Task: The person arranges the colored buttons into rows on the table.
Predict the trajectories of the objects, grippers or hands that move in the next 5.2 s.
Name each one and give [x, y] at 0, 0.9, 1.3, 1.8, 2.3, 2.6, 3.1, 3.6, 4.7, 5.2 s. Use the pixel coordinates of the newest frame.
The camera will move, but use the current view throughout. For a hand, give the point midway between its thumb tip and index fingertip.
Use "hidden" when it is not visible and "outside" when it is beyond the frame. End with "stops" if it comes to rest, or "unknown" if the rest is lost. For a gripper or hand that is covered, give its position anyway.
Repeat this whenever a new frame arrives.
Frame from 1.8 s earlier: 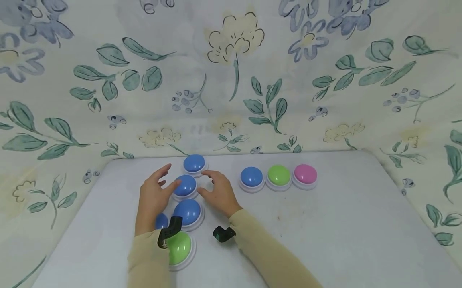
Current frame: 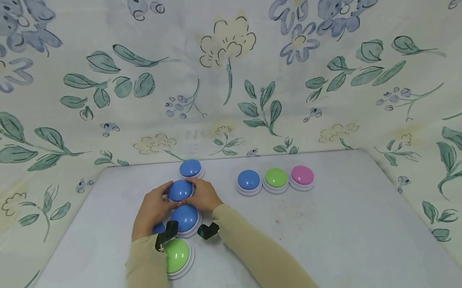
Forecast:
blue button with white base: [180, 191] [181, 184] [186, 183] [195, 182] [204, 181] [207, 180] [211, 180] [214, 181] [221, 183] [221, 184]
left hand: [166, 192] [167, 185] [171, 183] [179, 182] [188, 181] [191, 180] [194, 180] [197, 182] [203, 183] [203, 183]
right hand: [174, 189] [175, 182] [181, 181] [189, 181] [197, 180] [200, 179] [205, 179] [208, 182] [214, 185] [213, 186]

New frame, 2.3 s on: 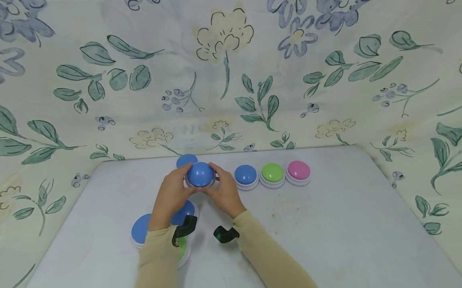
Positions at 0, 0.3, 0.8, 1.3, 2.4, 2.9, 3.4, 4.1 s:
blue button with white base: [201, 175] [204, 175] [208, 175] [210, 176] [217, 178] stops
left hand: [184, 176] [188, 175] [191, 174] [194, 177] [199, 178] [200, 178] [198, 176] [183, 169]
right hand: [194, 175] [197, 174] [201, 174] [205, 176] [211, 179] [210, 180] [211, 179] [202, 177]

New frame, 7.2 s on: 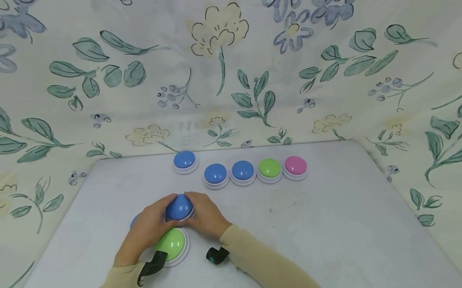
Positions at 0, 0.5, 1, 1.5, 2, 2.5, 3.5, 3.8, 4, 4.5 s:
blue button with white base: [179, 208] [181, 203] [191, 200] [203, 199] [220, 198] [243, 198] [279, 197] [287, 195] [292, 193] [302, 190]
left hand: [168, 206] [169, 203] [176, 199] [188, 199] [204, 197] [227, 197] [261, 195] [270, 192] [274, 191] [284, 188]
right hand: [172, 205] [174, 201] [185, 198] [197, 197] [214, 196] [235, 197] [271, 197] [279, 194] [283, 193] [294, 190]

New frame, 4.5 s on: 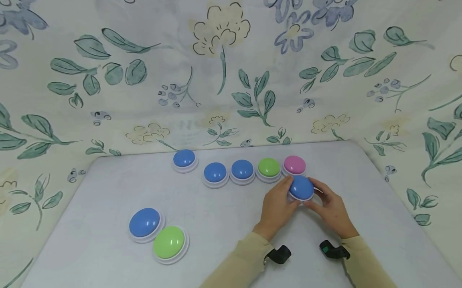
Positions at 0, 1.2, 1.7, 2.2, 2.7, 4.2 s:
left hand: [283, 187] [287, 188] [287, 188] [287, 188] [286, 188] [221, 164]
right hand: [293, 190] [300, 191] [300, 190] [301, 189] [301, 189] [249, 163]

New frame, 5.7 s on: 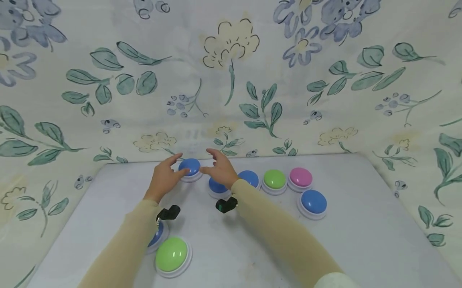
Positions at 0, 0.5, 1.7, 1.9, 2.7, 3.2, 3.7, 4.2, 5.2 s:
blue button with white base: [190, 169] [190, 169] [182, 166] [180, 166] [195, 174] [214, 184] [232, 189] [249, 195] [274, 202]
left hand: [174, 161] [174, 161] [168, 165] [166, 165] [179, 173] [197, 183] [214, 189] [232, 194] [256, 200]
right hand: [193, 158] [182, 161] [175, 164] [173, 164] [187, 172] [207, 182] [225, 187] [242, 194] [265, 200]

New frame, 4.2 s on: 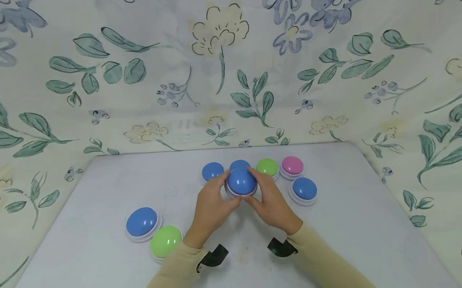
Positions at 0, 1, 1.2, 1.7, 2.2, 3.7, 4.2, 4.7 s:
blue button with white base: [241, 182] [266, 189] [267, 189] [273, 191] stops
left hand: [224, 182] [248, 188] [250, 189] [255, 190] [256, 192] [257, 191] [257, 191] [251, 187]
right hand: [234, 182] [257, 188] [259, 188] [265, 189] stops

